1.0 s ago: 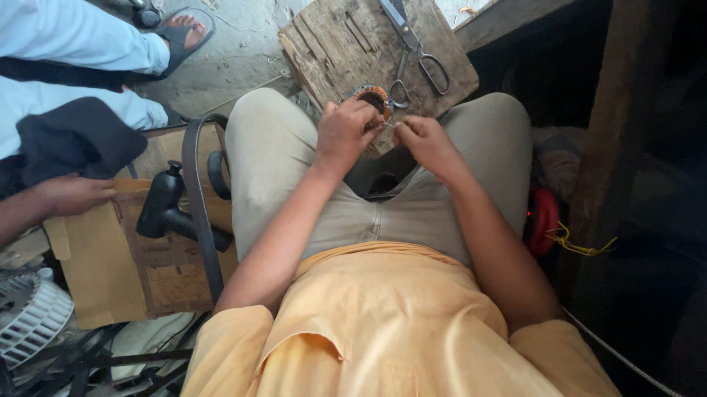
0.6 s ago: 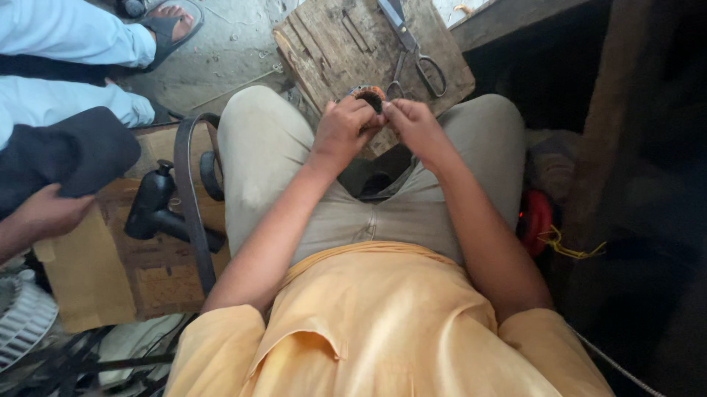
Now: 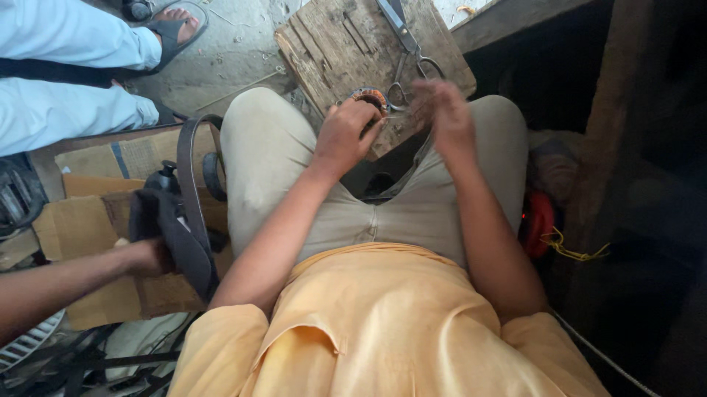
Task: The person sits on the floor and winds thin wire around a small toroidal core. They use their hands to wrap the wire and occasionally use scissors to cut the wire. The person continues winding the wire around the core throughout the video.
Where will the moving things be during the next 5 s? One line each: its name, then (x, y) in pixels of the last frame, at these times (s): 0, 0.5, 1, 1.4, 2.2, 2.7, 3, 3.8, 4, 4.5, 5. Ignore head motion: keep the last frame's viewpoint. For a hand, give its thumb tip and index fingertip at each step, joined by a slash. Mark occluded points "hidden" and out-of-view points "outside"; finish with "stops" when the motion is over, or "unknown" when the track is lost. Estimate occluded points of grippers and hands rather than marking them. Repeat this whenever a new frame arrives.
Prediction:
thin white winding wire: (395, 114) (395, 129) (416, 124) (387, 130) (386, 119) (387, 120) (386, 119) (385, 120) (385, 119) (378, 103) (376, 102)
left hand: (382, 126)/(377, 120) (383, 124)/(378, 118) (384, 122)/(377, 117) (384, 121)/(376, 117) (384, 124)/(376, 119) (380, 121)/(372, 115) (379, 120)/(373, 113) (379, 122)/(375, 112) (379, 120)/(374, 111) (361, 99)/(353, 98) (361, 101)/(355, 100)
right hand: (440, 88)/(420, 88) (523, 67)/(500, 53) (453, 82)/(445, 90) (397, 143)/(398, 137) (396, 135)/(399, 128) (396, 134)/(399, 129) (391, 135)/(399, 130) (393, 130)/(397, 126) (394, 129)/(398, 124) (393, 128)/(395, 121) (391, 117)/(393, 113)

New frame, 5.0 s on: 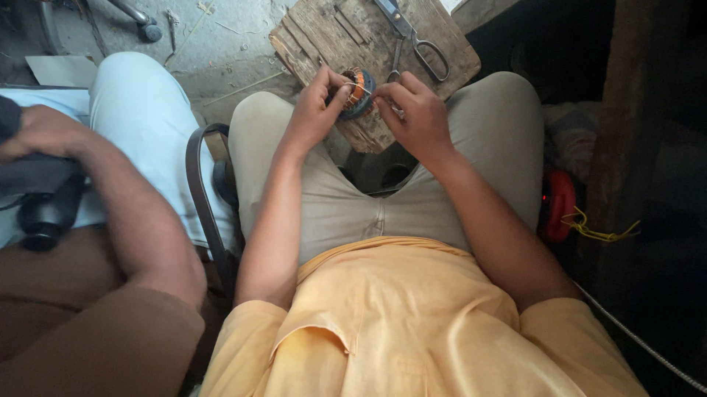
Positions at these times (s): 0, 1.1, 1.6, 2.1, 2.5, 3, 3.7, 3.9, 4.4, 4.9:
thin white winding wire: (362, 88) (370, 103) (371, 108) stops
left hand: (349, 88)/(343, 89) (361, 106)/(355, 99) (366, 115)/(360, 108) stops
right hand: (377, 101)/(379, 97) (380, 119)/(387, 115) (383, 128)/(386, 114) (373, 124)/(379, 115) (367, 122)/(371, 113) (368, 121)/(374, 115) (382, 129)/(386, 116) (381, 129)/(386, 119) (380, 126)/(386, 117) (375, 127)/(387, 117)

